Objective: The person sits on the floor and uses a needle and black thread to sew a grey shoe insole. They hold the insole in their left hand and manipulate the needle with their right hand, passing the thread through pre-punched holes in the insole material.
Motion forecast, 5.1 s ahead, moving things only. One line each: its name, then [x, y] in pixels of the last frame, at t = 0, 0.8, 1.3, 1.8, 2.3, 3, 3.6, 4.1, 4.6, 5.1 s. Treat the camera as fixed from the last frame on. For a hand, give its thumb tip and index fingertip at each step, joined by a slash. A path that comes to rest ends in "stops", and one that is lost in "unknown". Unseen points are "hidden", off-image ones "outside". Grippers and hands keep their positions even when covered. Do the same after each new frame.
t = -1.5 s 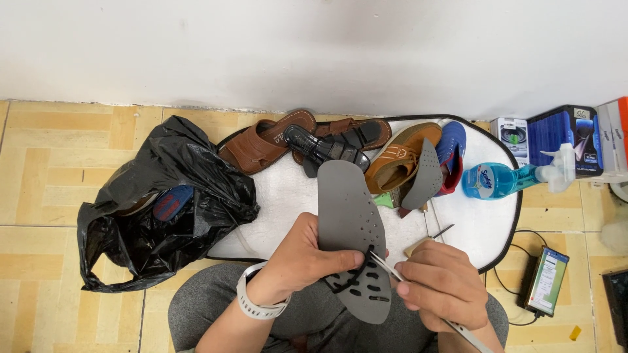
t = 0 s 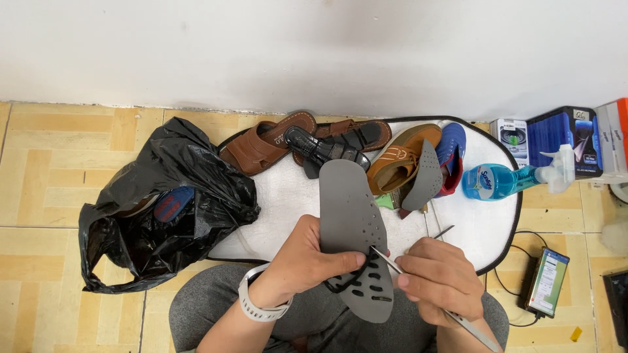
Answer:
long metal tweezers: [435, 299] [430, 302] [440, 292] [433, 303] [431, 303] [432, 302] [428, 302] [425, 308] [434, 301] [428, 302]
right hand: [408, 285]/[400, 279] [404, 294]/[397, 284] [412, 285]/[405, 278] [405, 295]/[398, 285] [402, 296]/[398, 287] [404, 291]/[399, 284] [401, 296]/[397, 287] [398, 300]/[394, 289] [404, 289]/[398, 282] [402, 294]/[397, 285]

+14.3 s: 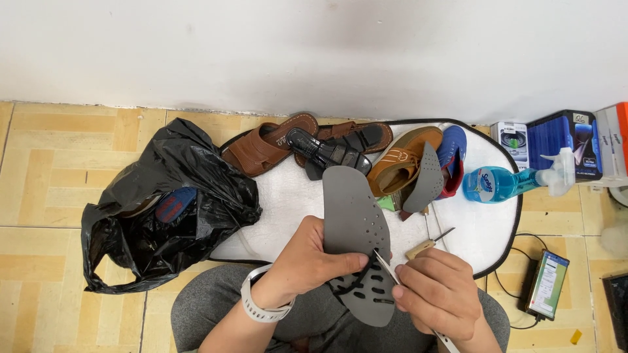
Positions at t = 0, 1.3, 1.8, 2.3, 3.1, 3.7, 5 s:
grey perforated insole with black thread: [358, 241] [359, 240] [359, 240] [359, 241] [359, 242] [359, 241] [354, 226]
long metal tweezers: [419, 306] [421, 302] [420, 302] [420, 302] [420, 304] [419, 302] [431, 292]
left hand: [362, 263]/[365, 252] [362, 263]/[363, 254] [362, 263]/[364, 253] [362, 263]/[363, 255] [362, 263]/[362, 255] [361, 262]/[361, 256] [360, 248]/[359, 251]
right hand: [394, 295]/[394, 288] [394, 290]/[396, 285] [394, 290]/[396, 286] [393, 291]/[396, 287] [395, 295]/[395, 288] [394, 292]/[395, 285] [403, 276]/[402, 272]

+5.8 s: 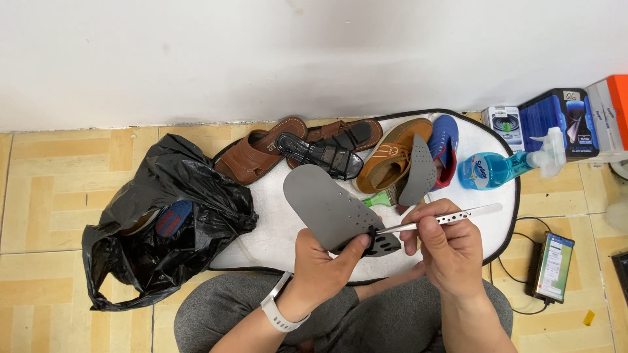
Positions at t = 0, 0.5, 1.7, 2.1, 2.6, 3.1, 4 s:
left hand: [363, 240]/[367, 239] [363, 242]/[365, 243] [360, 242]/[361, 246] [361, 243]/[360, 246] [358, 241]/[358, 244] [359, 242]/[357, 248] [359, 242]/[357, 250]

